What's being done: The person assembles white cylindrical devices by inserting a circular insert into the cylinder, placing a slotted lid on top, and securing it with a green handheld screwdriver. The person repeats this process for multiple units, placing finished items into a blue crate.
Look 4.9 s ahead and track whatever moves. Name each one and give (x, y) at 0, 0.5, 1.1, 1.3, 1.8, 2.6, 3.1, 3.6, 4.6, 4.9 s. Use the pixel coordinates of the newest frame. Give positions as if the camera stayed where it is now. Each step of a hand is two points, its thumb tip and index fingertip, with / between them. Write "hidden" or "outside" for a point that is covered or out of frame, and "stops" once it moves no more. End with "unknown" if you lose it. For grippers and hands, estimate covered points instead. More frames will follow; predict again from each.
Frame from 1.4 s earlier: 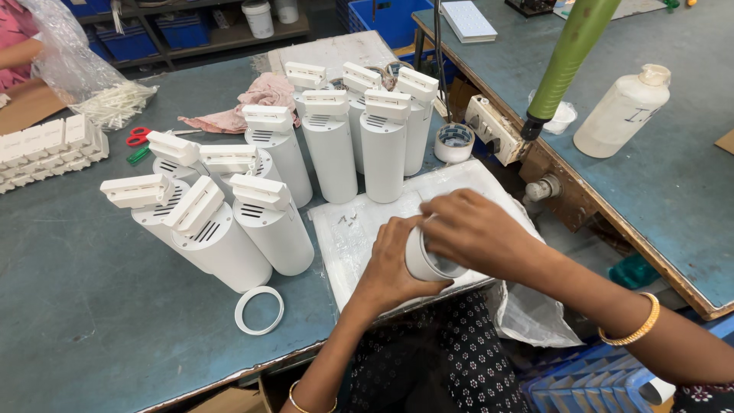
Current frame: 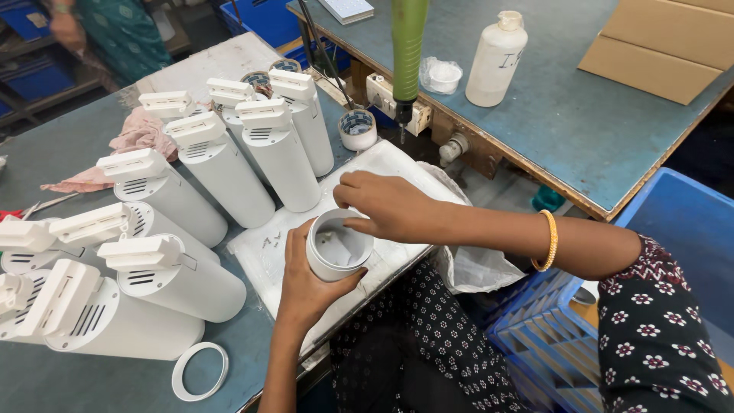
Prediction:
white cylindrical housing: (335, 251) (335, 248) (347, 241) (360, 231) (365, 229) (376, 223) (361, 219) (317, 240) stops
white ring cap with clear lens: (341, 240) (338, 238) (347, 237) (366, 222) (367, 226) (382, 217) (383, 186) (363, 214) (360, 224) (360, 224)
left hand: (366, 273)/(326, 221) (368, 272)/(325, 216) (378, 268)/(334, 209) (385, 259)/(341, 202) (392, 259)/(348, 201) (401, 254)/(359, 194) (383, 251)/(339, 196) (351, 268)/(300, 232) (350, 275)/(300, 237) (350, 276)/(300, 238)
right hand: (350, 229)/(337, 201) (346, 235)/(331, 203) (351, 222)/(335, 199) (362, 209)/(361, 186) (365, 209)/(355, 182) (386, 238)/(363, 182) (404, 212)/(370, 157) (355, 228)/(358, 194) (382, 199)/(357, 181) (384, 199)/(366, 192)

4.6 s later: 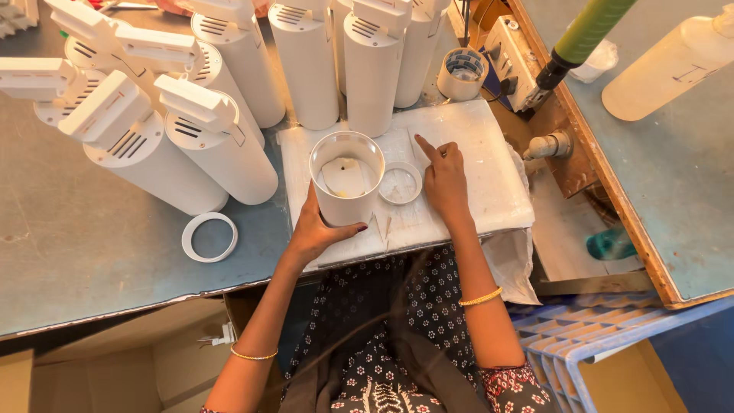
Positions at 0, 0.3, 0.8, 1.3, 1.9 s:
right hand: (433, 168)/(418, 137) (435, 169)/(421, 152) (438, 167)/(431, 147) (441, 166)/(435, 147) (415, 161)/(412, 145)

